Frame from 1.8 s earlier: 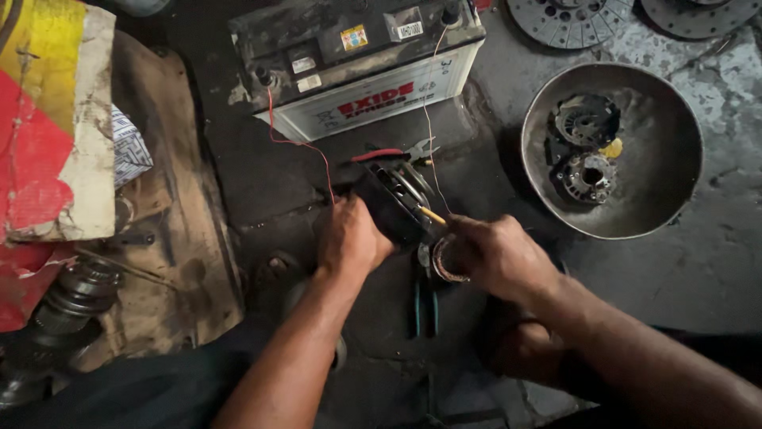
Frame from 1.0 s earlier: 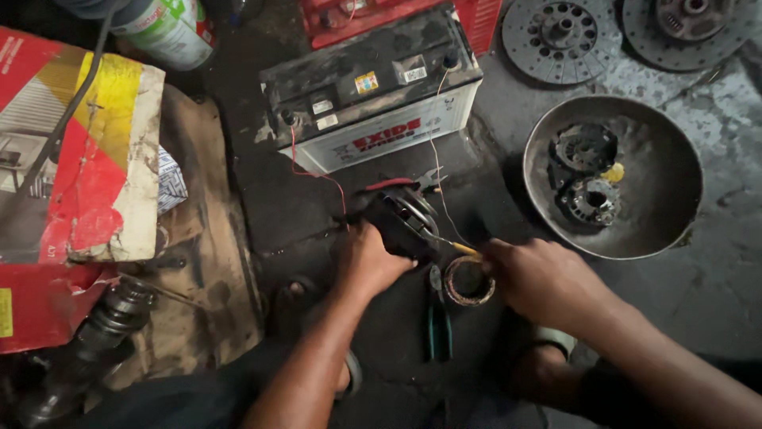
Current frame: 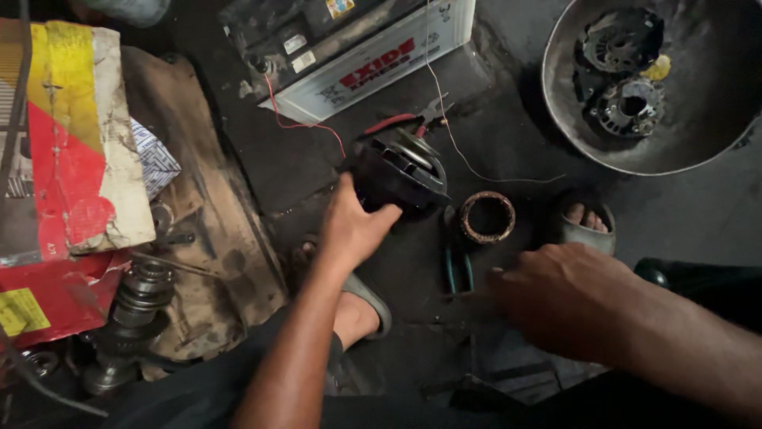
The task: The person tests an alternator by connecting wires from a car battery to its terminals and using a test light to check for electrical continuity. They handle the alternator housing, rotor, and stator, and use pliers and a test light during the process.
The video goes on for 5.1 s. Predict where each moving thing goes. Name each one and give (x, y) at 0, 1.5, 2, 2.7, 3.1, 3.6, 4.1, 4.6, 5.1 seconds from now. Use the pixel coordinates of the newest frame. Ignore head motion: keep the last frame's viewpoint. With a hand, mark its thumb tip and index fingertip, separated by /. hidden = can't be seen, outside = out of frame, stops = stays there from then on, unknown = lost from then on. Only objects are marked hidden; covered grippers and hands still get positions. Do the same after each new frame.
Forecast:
green-handled tester screwdriver with yellow shaft: (482, 296) (488, 294) (488, 295) (486, 294) (486, 290) (483, 290) (482, 293) (496, 193) (517, 199)
left hand: (396, 207)/(359, 174) (378, 190)/(370, 181) (388, 207)/(380, 186) (357, 190)/(370, 186) (384, 202)/(381, 183) (360, 187)/(382, 187) (365, 184)/(390, 190) (364, 183)/(390, 196) (370, 187)/(384, 190)
right hand: (525, 310)/(514, 301) (528, 310)/(518, 299) (523, 312)/(517, 306) (521, 308)/(495, 286) (527, 307)/(518, 298) (524, 317)/(508, 297) (524, 320)/(502, 298) (550, 231)/(551, 219) (475, 202)/(456, 183)

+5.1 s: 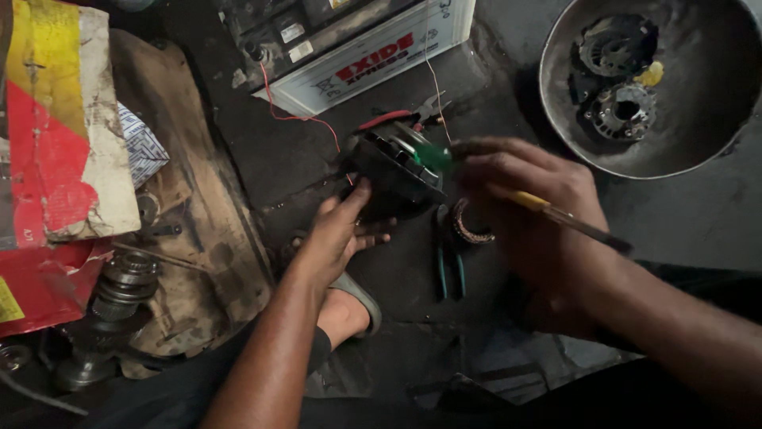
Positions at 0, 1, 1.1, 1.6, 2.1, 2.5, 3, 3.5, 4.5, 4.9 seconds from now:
green-handled tester screwdriver with yellow shaft: (514, 195) (482, 195) (463, 206) (482, 187) (514, 163) (533, 165) (544, 147) (536, 162) (533, 160) (523, 162)
left hand: (364, 182)/(377, 187) (367, 184)/(379, 185) (367, 184)/(378, 187) (376, 179)/(360, 178) (465, 224)/(467, 226) (434, 230)/(440, 205) (382, 203)/(355, 180) (363, 219)/(352, 204) (375, 189)/(359, 169) (378, 193)/(365, 170)
right hand: (472, 198)/(454, 177) (459, 200)/(435, 188) (443, 215)/(428, 199) (494, 153)/(449, 181) (564, 108)/(518, 141) (464, 168)/(467, 204) (499, 140)/(485, 138) (488, 153)/(470, 145) (486, 151)/(474, 143) (478, 167)/(467, 154)

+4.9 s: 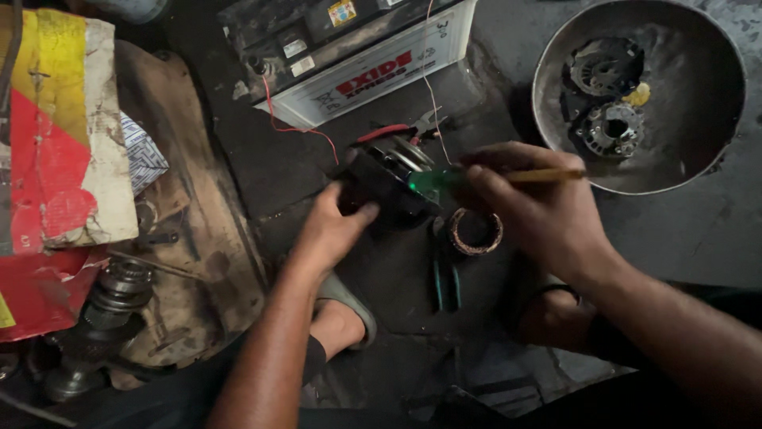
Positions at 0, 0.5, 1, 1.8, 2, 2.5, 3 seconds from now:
green-handled tester screwdriver with yellow shaft: (518, 176) (515, 148) (480, 170) (511, 167) (499, 158) (493, 172) (496, 157)
left hand: (376, 205)/(363, 181) (381, 208)/(357, 179) (389, 207)/(358, 173) (387, 201)/(353, 167) (387, 203)/(356, 172) (391, 205)/(363, 174) (399, 214)/(366, 174)
right hand: (474, 181)/(463, 168) (481, 178)/(471, 159) (469, 185)/(457, 170) (478, 165)/(471, 156) (482, 180)/(468, 172) (472, 179)/(454, 163) (462, 165)/(455, 153)

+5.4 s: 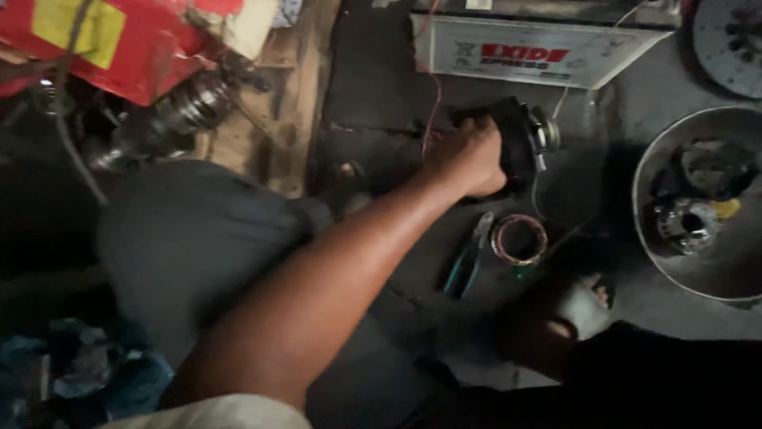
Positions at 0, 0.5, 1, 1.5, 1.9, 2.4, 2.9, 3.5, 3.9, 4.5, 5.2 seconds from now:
black alternator rotor assembly with pulley: (510, 143) (499, 144) (500, 142) (502, 143) (499, 146) (506, 141) (485, 130) (618, 155) (575, 156) (574, 146) (580, 150)
silver alternator end housing with rectifier: (686, 225) (686, 225) (686, 225) (686, 225) (686, 225) (686, 225) (686, 225) (686, 225) (686, 225) (686, 225) (670, 222)
left hand: (489, 168)/(482, 129) (467, 172)/(461, 128) (468, 172)/(461, 124) (469, 173)/(460, 126) (469, 175)/(461, 127) (472, 148)/(453, 110) (430, 192)/(427, 155) (442, 230)/(443, 189) (452, 241)/(452, 194) (453, 235)/(457, 190) (419, 164)/(426, 74)
right hand: (709, 170)/(718, 158) (701, 195)/(714, 181) (684, 190)/(701, 173) (677, 187)/(699, 166) (676, 172)/(710, 145) (482, 184)/(522, 115) (491, 170)/(498, 120) (645, 178)/(627, 144) (582, 170)/(603, 158) (597, 159)/(624, 158) (619, 216)/(686, 206)

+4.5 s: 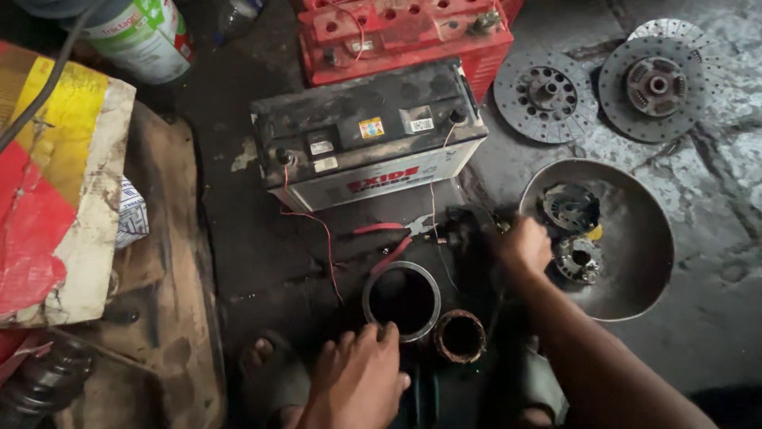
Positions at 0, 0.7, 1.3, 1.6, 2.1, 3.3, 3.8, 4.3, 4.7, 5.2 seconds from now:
silver alternator end housing with rectifier: (577, 260) (572, 257) (524, 240) (402, 281) (419, 279) (405, 300) stops
thin white wire: (435, 226) (435, 226) (435, 226) (435, 226) (435, 226) (433, 237) (408, 235) (424, 216) (743, 338) (579, 225)
left hand: (403, 384)/(387, 327) (336, 363)/(305, 264) (369, 386)/(329, 293) (342, 385)/(301, 312) (337, 390)/(304, 328) (360, 347)/(353, 334) (370, 321)/(368, 294) (375, 302)/(369, 282) (387, 321)/(391, 300) (374, 325)/(378, 320)
right hand: (491, 227)/(510, 216) (532, 261)/(574, 232) (540, 257)/(547, 225) (439, 297)/(425, 258) (445, 303)/(438, 277) (456, 297)/(460, 292) (425, 272)/(428, 268) (515, 188)/(502, 182) (664, 216)/(645, 172) (758, 128)/(697, 130)

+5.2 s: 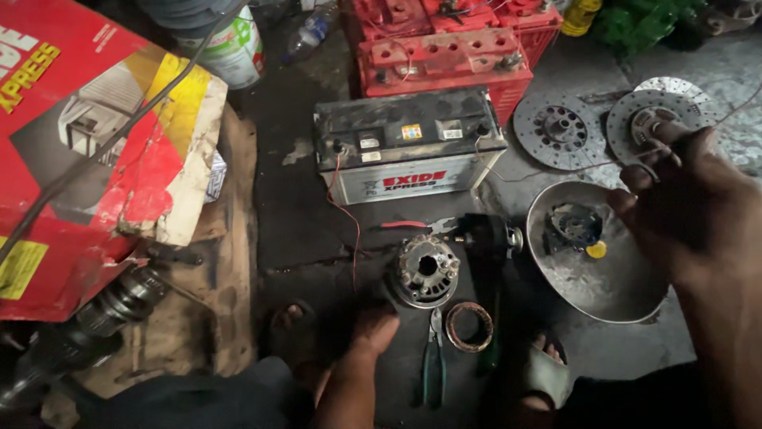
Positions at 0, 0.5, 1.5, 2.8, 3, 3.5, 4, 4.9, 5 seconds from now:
thin white wire: (571, 170) (559, 202) (477, 207) (440, 196) (433, 197) (445, 195) (438, 205) stops
left hand: (387, 319)/(391, 316) (378, 303)/(377, 295) (396, 249)/(393, 246) (408, 263)/(403, 268) (407, 261)/(402, 266) (411, 258)/(404, 263) (412, 254)/(408, 258) (413, 254)/(412, 267) (413, 254)/(412, 266)
right hand: (713, 133)/(670, 135) (660, 130)/(627, 125) (514, 250)/(504, 248) (480, 248)/(473, 248) (473, 247)/(470, 246) (480, 261)/(475, 259) (473, 242)/(468, 244) (466, 249)/(462, 252) (465, 249)/(459, 251)

